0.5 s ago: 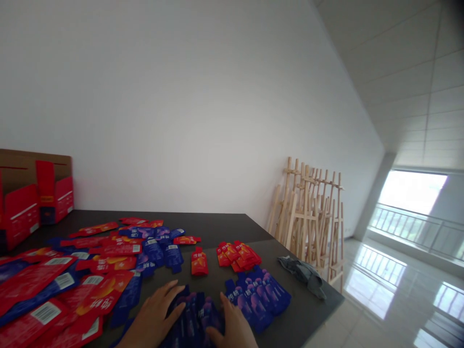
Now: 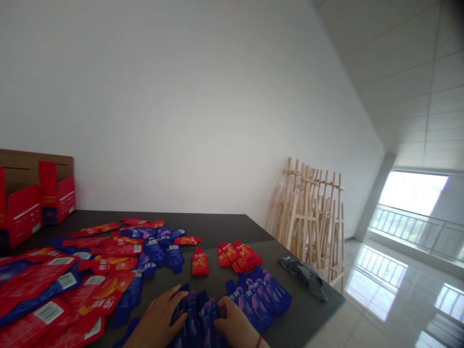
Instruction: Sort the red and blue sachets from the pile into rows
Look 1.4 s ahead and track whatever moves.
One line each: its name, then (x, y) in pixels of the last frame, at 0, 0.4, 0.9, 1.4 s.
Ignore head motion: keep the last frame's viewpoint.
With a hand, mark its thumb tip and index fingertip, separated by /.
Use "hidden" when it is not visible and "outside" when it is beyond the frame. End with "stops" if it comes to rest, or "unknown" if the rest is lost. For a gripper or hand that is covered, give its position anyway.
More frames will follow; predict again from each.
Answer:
blue sachet: (211, 320) (213, 319) (225, 312) (234, 312)
left hand: (182, 314)/(187, 296) (184, 315)/(189, 297) (180, 315)/(187, 285) (192, 328)/(200, 314)
right hand: (217, 326)/(214, 316) (210, 337)/(210, 295) (225, 323)/(219, 288) (237, 314)/(233, 284)

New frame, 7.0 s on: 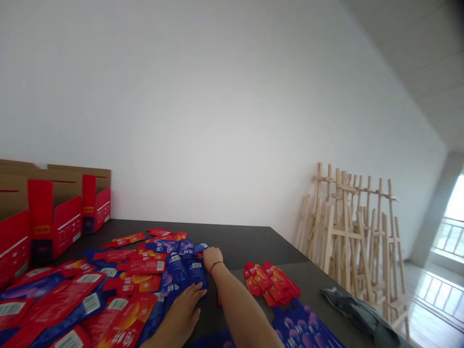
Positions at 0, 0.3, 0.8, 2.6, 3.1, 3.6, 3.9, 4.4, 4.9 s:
red sachet: (205, 257) (210, 271) (219, 290) (215, 292) stops
red sachet: (130, 320) (130, 320) (130, 320) (170, 286) (183, 292) (198, 292) (193, 297) (219, 287) (214, 286)
left hand: (192, 311)/(205, 292) (196, 311)/(203, 293) (193, 304)/(195, 288) (198, 296)/(202, 300) unknown
right hand: (201, 256)/(203, 253) (217, 267)/(207, 271) (226, 283)/(215, 288) (188, 267)/(186, 273) (199, 278)/(194, 278) (210, 278)/(202, 281) (202, 292)/(196, 282) (228, 272)/(220, 275) (218, 297)/(218, 288)

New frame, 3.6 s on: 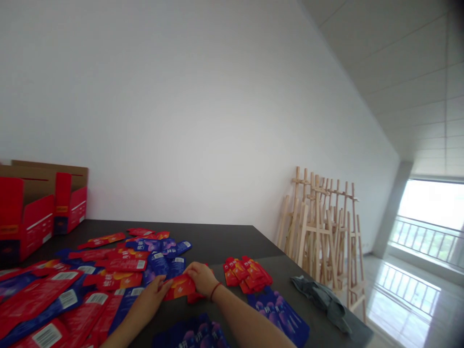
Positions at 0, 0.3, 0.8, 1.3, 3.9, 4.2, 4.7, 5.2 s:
red sachet: (179, 286) (174, 290) (200, 280) (195, 280) (195, 275) hidden hidden hidden
red sachet: (87, 315) (87, 315) (87, 315) (87, 315) (174, 296) (190, 278) (193, 281) (196, 281)
left hand: (168, 280)/(169, 281) (162, 275)/(163, 279) (182, 301)/(192, 286) (175, 292)/(177, 281) (164, 275)/(168, 273) (163, 277)/(170, 271) (189, 305)/(196, 295) (193, 305)/(199, 280)
right hand: (192, 273)/(184, 276) (183, 285)/(177, 277) (209, 267)/(201, 270) (199, 290)/(199, 282) (177, 292)/(171, 275) (199, 268)/(191, 262) (215, 274)/(208, 269) (208, 278)/(211, 269)

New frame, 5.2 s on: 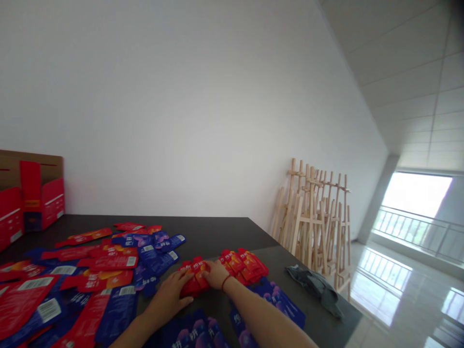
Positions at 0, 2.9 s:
red sachet: (87, 322) (187, 271)
left hand: (187, 301)/(193, 275) (171, 289)/(157, 306)
right hand: (203, 272)/(206, 263) (184, 248)/(184, 256)

